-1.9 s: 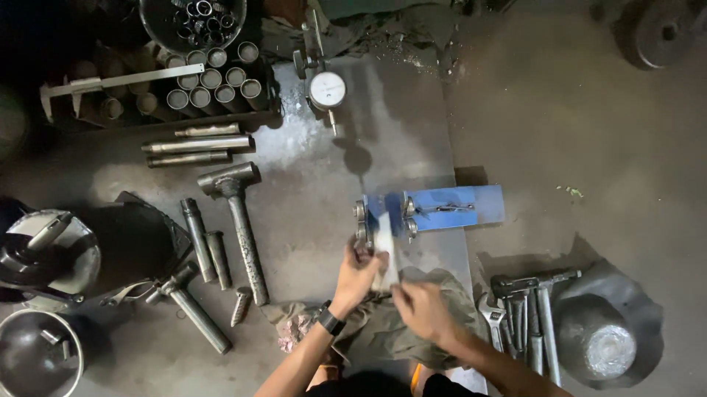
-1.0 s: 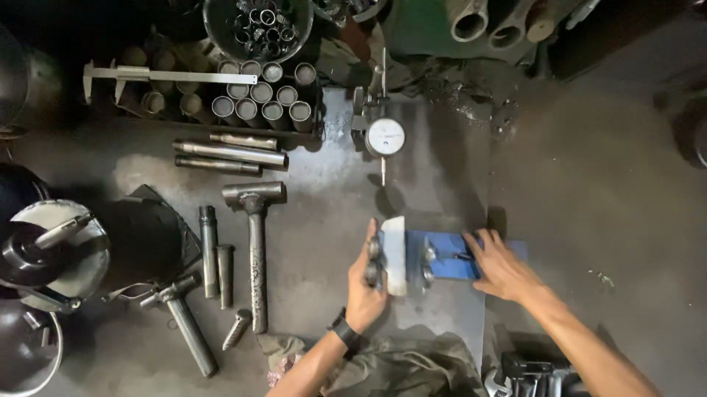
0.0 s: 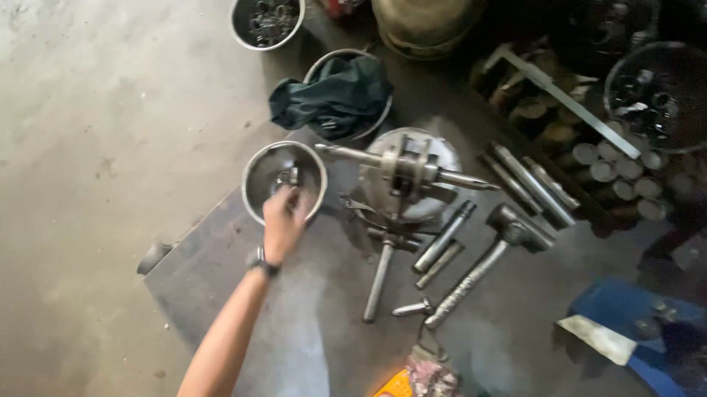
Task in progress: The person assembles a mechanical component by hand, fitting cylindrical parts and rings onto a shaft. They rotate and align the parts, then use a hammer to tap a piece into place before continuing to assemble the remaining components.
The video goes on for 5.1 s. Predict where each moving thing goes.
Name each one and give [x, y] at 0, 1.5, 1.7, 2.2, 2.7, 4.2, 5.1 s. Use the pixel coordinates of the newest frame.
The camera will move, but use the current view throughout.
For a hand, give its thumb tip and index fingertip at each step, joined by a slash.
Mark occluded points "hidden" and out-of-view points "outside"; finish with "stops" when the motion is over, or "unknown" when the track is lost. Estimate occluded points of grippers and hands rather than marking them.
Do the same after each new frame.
steel crankshaft with connecting rod: [409, 169] [424, 170] [418, 168] [416, 171] [419, 173] [412, 176] [411, 169]
short steel piston pin: hidden [462, 185] [451, 144] [437, 134] [436, 136] [418, 148] [398, 123]
left hand: [306, 197]/[302, 194] [395, 174]/[410, 148] [407, 139]/[414, 122] [408, 141]/[414, 129] [413, 146]/[416, 135] [411, 172]/[417, 143] [411, 145]/[408, 130]
right hand: outside/[557, 374] [463, 193]/[465, 181] [454, 153]/[459, 145] [449, 140]/[452, 131] [442, 145]/[444, 132] [389, 173]/[400, 130] [409, 141]/[418, 126]

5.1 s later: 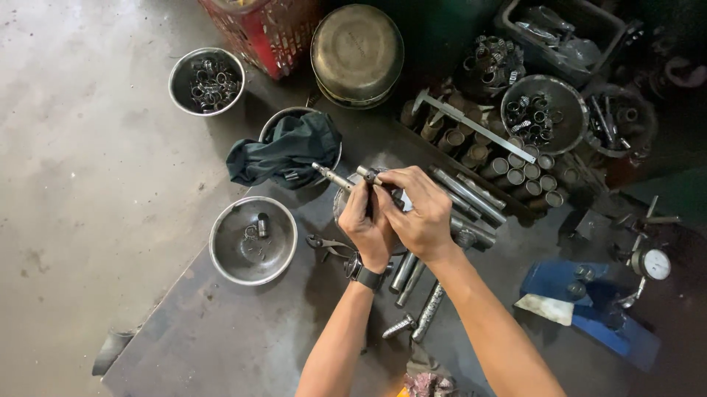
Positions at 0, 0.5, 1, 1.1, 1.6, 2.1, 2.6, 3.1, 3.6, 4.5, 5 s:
short steel piston pin: [369, 175] [372, 171] [382, 172] [381, 172] [383, 172] [383, 164] stops
left hand: [376, 186]/[372, 175] [376, 184]/[369, 172] [382, 188]/[363, 159] [381, 187]/[363, 159] [384, 188]/[374, 173] [244, 231]/[239, 228] [274, 242]/[267, 236] [407, 266]/[401, 255] [394, 222]/[362, 170] [393, 210]/[363, 189] [396, 209]/[367, 185]
right hand: [378, 187]/[384, 175] [383, 185]/[390, 171] [394, 182]/[393, 167] [393, 184]/[392, 169] [395, 180]/[395, 168] [393, 174]/[394, 147] [451, 203]/[448, 193] [423, 269]/[424, 254] [458, 218]/[463, 212] [438, 212]/[441, 202] [442, 210]/[441, 201]

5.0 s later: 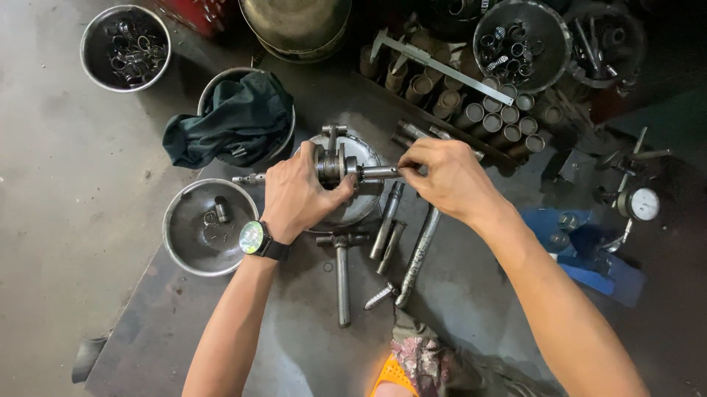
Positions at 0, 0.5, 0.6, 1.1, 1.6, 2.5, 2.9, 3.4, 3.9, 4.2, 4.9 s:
short steel piston pin: [334, 129] [334, 129] [334, 129] [333, 131] [332, 129] [330, 120] [328, 121] [326, 122] [327, 122] [325, 123] [320, 121]
short ridged steel bolt: [380, 296] [380, 296] [380, 296] [380, 296] [380, 296] [374, 294] [433, 177] [408, 140] [406, 140] [425, 172] [364, 283]
left hand: [354, 177]/[320, 153] [353, 176]/[317, 157] [353, 176]/[317, 157] [352, 177]/[318, 156] [350, 177]/[316, 154] [355, 164]/[313, 151] [349, 167]/[314, 149] [348, 168]/[317, 148] [349, 167]/[316, 145] [347, 167]/[314, 143] [198, 216]/[198, 206]
right hand: [405, 171]/[403, 161] [405, 171]/[402, 163] [403, 173]/[403, 164] [396, 167]/[390, 176] [403, 152]/[391, 169] [384, 293]/[380, 287] [420, 194]/[420, 175] [399, 148]/[405, 128] [401, 144]/[408, 127] [404, 186]/[412, 175] [364, 275]/[361, 263]

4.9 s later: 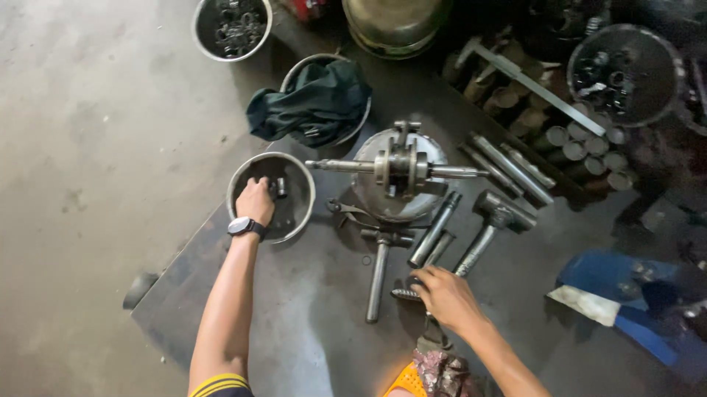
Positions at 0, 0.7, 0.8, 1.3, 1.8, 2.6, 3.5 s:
steel crankshaft with connecting rod: [401, 168] [401, 168] [401, 168] [410, 175] [491, 254] [575, 348] [554, 359]
short steel piston pin: [408, 126] [408, 126] [408, 126] [422, 141] [605, 248] outside [685, 368]
left hand: [264, 193]/[266, 184] [268, 196]/[266, 189] [272, 198]/[266, 188] [272, 198]/[273, 194] [354, 249]/[358, 235] [472, 293]/[465, 240] [518, 368]/[532, 286]
right hand: [415, 287]/[414, 274] [444, 147]/[453, 131] [429, 135]/[438, 123] [411, 155]/[415, 132] [567, 246]/[569, 226] outside [670, 381]/[645, 349]

